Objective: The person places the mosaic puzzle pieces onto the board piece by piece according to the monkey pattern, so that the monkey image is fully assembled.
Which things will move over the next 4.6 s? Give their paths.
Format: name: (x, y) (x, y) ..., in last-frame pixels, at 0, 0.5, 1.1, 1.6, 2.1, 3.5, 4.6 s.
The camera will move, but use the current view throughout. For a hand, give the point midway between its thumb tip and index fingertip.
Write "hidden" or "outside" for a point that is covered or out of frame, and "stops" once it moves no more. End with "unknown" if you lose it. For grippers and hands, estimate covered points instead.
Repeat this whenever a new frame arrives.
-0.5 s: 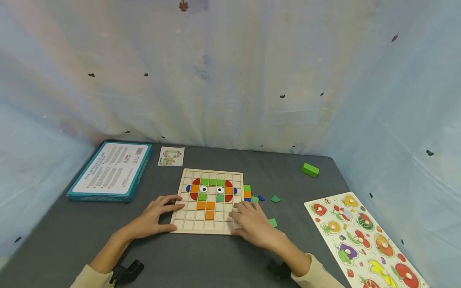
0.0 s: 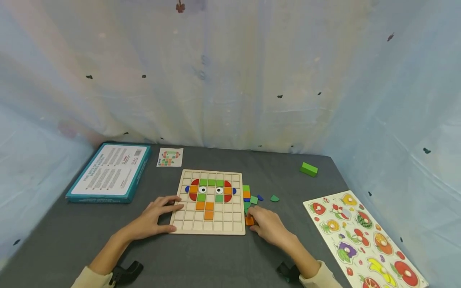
orange square tile: (249, 221) (250, 222) (224, 219) (208, 226) stops
green square tile: (272, 222) (272, 222) (272, 222) (272, 222) (272, 222) (272, 222) (247, 214)
right hand: (245, 225) (245, 225) (220, 223) (204, 228) (203, 250) (263, 203) (242, 216)

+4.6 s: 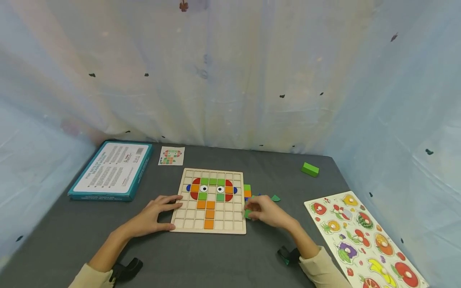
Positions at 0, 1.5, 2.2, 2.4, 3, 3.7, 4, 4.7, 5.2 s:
green square tile: (248, 214) (200, 214) stops
green square tile: (255, 199) (255, 199) (255, 200) (252, 199) (197, 226) stops
right hand: (243, 216) (204, 222) (250, 202) (249, 200) (192, 225) (194, 243) (203, 231) (243, 192) (242, 188)

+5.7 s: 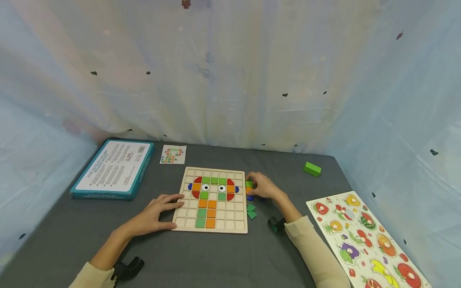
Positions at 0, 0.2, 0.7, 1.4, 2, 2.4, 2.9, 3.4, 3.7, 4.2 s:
lime green square tile: (249, 184) (249, 186) (250, 187) (253, 180) (191, 211) stops
green quarter-circle tile: (278, 198) (278, 198) (278, 198) (278, 198) (278, 198) (278, 198) (278, 198) (277, 196) (237, 202) (223, 211)
right hand: (243, 187) (244, 189) (246, 190) (246, 180) (185, 210) (187, 223) (242, 197) (269, 196) (233, 202) (218, 209)

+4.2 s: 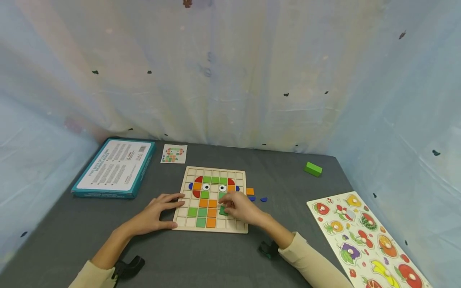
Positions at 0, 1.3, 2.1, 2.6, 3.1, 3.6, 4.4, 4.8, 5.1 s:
green quarter-circle tile: hidden (252, 213) (251, 207) (208, 200) (195, 204) stops
right hand: (218, 208) (248, 214) (243, 212) (202, 201) (190, 202) (196, 210) (243, 200) (246, 206) (249, 207)

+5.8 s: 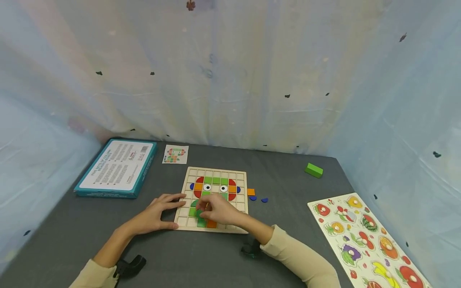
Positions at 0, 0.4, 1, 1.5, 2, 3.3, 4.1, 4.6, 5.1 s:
green quarter-circle tile: (200, 214) (202, 210) (257, 209) (257, 209) (257, 209) hidden (198, 214) (189, 219) (183, 222)
orange square tile: (251, 192) (251, 192) (251, 192) (252, 196) (209, 207) (191, 223) stops
right hand: (195, 215) (199, 212) (248, 200) (246, 197) (205, 206) (248, 208) (196, 216) (182, 221) (185, 241)

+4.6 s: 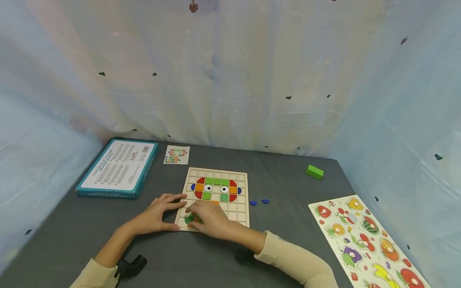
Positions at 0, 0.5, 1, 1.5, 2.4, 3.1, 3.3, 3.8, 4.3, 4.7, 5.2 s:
blue semicircle tile: (266, 202) (266, 202) (266, 202) (266, 202) (259, 198) (187, 210) (188, 208) (184, 212) stops
right hand: (183, 221) (186, 241) (178, 243) (189, 233) (253, 199) (183, 208) (185, 205) (180, 225) (178, 223) (229, 199) (248, 202)

